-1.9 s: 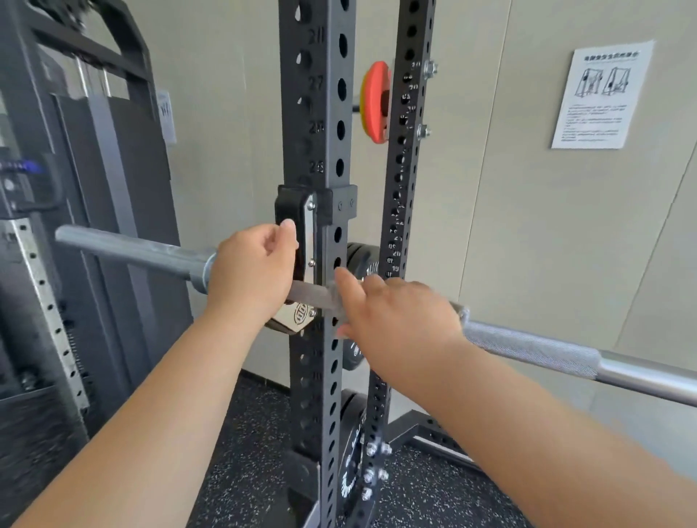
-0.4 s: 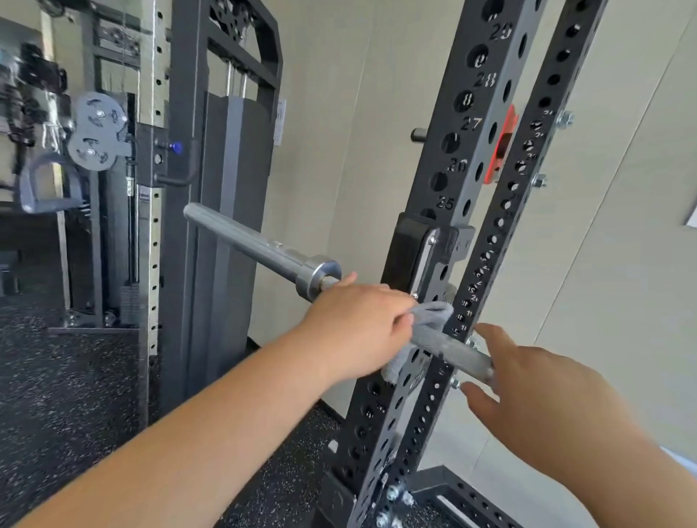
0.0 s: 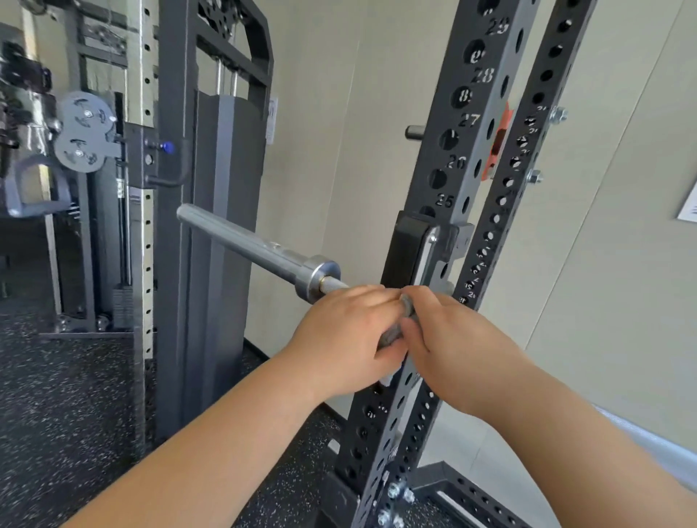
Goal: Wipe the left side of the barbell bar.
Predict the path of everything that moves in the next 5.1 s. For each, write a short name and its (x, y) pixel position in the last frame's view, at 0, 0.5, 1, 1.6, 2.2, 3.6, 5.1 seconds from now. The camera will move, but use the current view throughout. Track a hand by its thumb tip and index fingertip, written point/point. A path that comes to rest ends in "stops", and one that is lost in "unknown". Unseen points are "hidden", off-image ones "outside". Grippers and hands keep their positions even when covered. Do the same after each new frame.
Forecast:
gray cleaning cloth: (401, 321) (345, 292) (368, 297) (378, 302) (334, 287) (263, 254) (286, 259)
left hand: (402, 332)/(397, 330) (334, 320)/(336, 304) (337, 302)/(323, 255) (335, 289)/(328, 258) (332, 301)/(327, 259) (293, 334)/(295, 275) (279, 313)/(260, 257)
right hand: (404, 317)/(401, 299) (363, 290)/(345, 287) (396, 290)/(378, 287) (405, 280)/(416, 286) (346, 296)/(362, 284) (247, 219)/(254, 253) (283, 268)/(291, 268)

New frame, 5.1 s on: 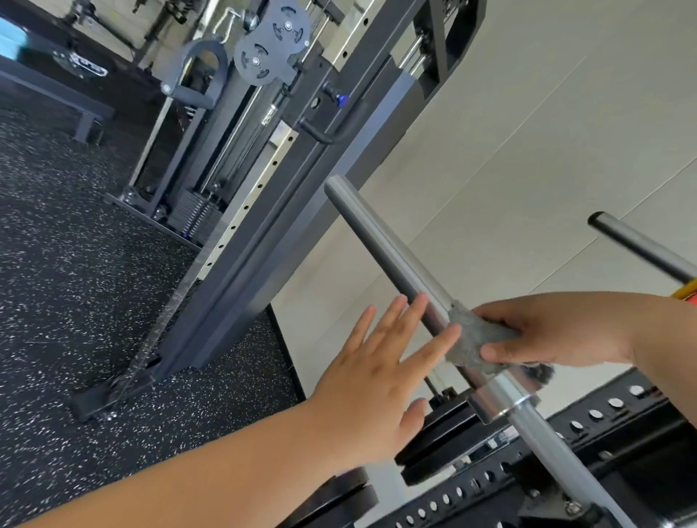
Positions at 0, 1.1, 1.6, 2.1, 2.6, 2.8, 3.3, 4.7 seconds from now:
gray cleaning cloth: (479, 343) (399, 273) (414, 280) (390, 280) (381, 261) (382, 261) (356, 221) (349, 216)
left hand: (422, 397)/(448, 321) (423, 384)/(449, 313) (401, 344)/(407, 276) (389, 309)/(375, 243) (374, 281)/(369, 225) (367, 279)/(363, 229) (376, 325)/(400, 265) (374, 317)/(396, 256)
right hand: (476, 358)/(473, 355) (394, 266)/(384, 232) (404, 259)/(389, 226) (383, 235)/(379, 211) (377, 229)/(366, 203) (379, 236)/(365, 211) (352, 227)/(334, 214) (348, 218)/(336, 202)

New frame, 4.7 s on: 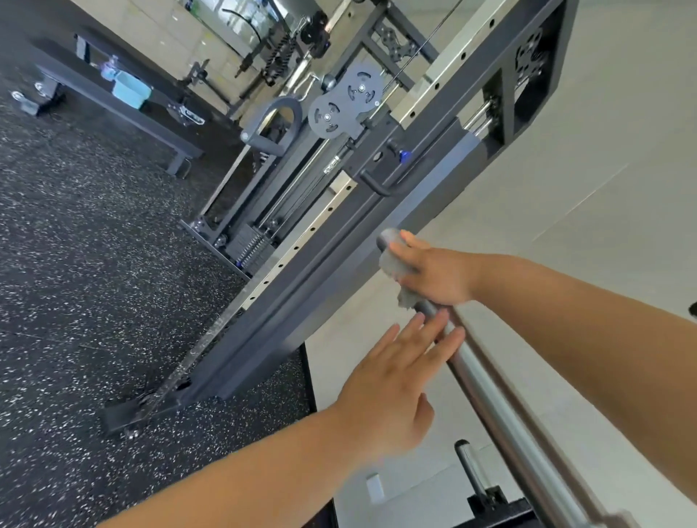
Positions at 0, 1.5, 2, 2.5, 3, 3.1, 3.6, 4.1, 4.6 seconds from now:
gray cleaning cloth: (401, 272) (413, 276) (441, 355) (479, 385) (545, 462) (536, 458) (482, 399) outside outside
left hand: (418, 394)/(452, 327) (426, 384)/(459, 319) (438, 403)/(453, 327) (428, 352)/(459, 302) (432, 334)/(475, 300) (420, 335)/(451, 294) (420, 331)/(462, 300) (539, 442)/(541, 383) outside/(585, 460)
right hand: (399, 275)/(388, 255) (406, 264)/(408, 246) (438, 291)/(431, 316) (474, 361)/(484, 396) (534, 467)/(552, 452) (519, 448)/(551, 457) (469, 376)/(472, 333) (547, 440)/(525, 450) outside/(670, 518)

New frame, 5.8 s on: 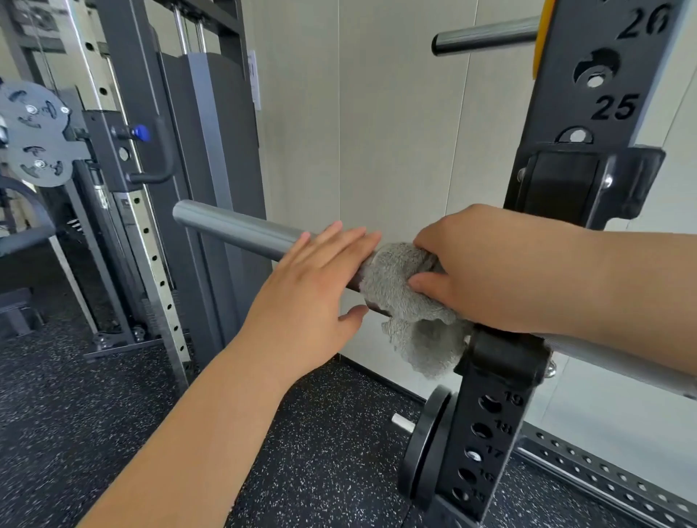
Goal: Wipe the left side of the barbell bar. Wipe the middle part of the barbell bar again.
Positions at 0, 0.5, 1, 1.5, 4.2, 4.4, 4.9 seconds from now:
gray cleaning cloth: (414, 303) (410, 303) (414, 297) (406, 322) outside (640, 416) outside
left hand: (367, 305)/(376, 229) (374, 312)/(379, 232) (351, 312)/(364, 238) (361, 308)/(373, 237) (411, 297)/(410, 247) (422, 292)/(419, 253) (511, 268)/(502, 270)
right hand: (400, 268)/(426, 264) (397, 281)/(414, 237) (395, 264)/(416, 249) (383, 294)/(409, 284) outside (636, 372)/(645, 344) outside

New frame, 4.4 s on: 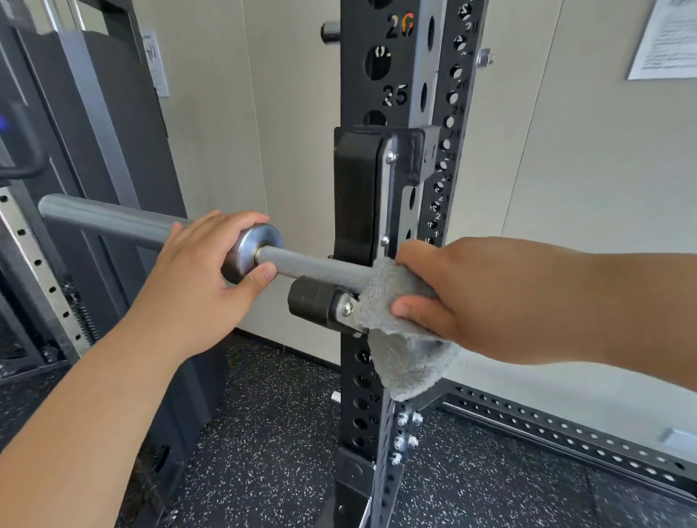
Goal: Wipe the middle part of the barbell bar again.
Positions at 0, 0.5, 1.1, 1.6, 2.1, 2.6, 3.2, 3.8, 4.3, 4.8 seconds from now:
gray cleaning cloth: (401, 332) (524, 365) (619, 364) (629, 381) outside outside outside outside outside outside
left hand: (271, 261)/(269, 227) (310, 229)/(325, 234) (422, 293)/(411, 269) (480, 310)/(441, 296) (477, 270)/(419, 304) (472, 272)/(414, 303) (474, 273)/(421, 304) outside/(649, 358) outside/(630, 364) outside/(635, 364)
right hand: (390, 298)/(414, 280) (478, 321)/(518, 308) (615, 358)/(616, 332) (568, 307)/(569, 290) outside outside outside outside outside outside

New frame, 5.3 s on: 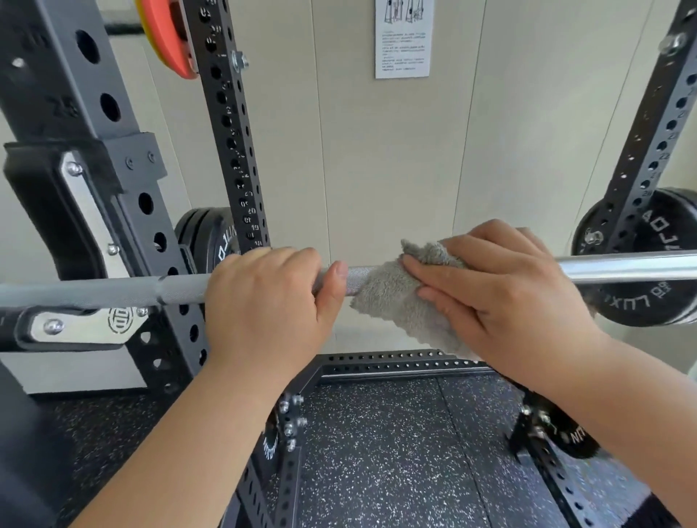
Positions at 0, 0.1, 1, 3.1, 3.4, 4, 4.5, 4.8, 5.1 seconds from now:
gray cleaning cloth: (405, 297) (407, 298) (461, 291) (431, 296) (427, 292) (467, 286) (466, 277) (444, 274) (452, 269)
left hand: (330, 252)/(301, 295) (329, 252)/(300, 296) (270, 223)/(252, 270) (278, 237)/(262, 287) (281, 237)/(261, 289) (284, 235)/(273, 288) (280, 235)/(262, 289) stops
right hand: (426, 282)/(410, 263) (424, 281)/(405, 260) (435, 273)/(380, 257) (429, 281)/(381, 277) (412, 274)/(371, 267) (477, 257)/(430, 263) (439, 260)/(420, 272) (445, 272)/(403, 294) (449, 288)/(420, 286)

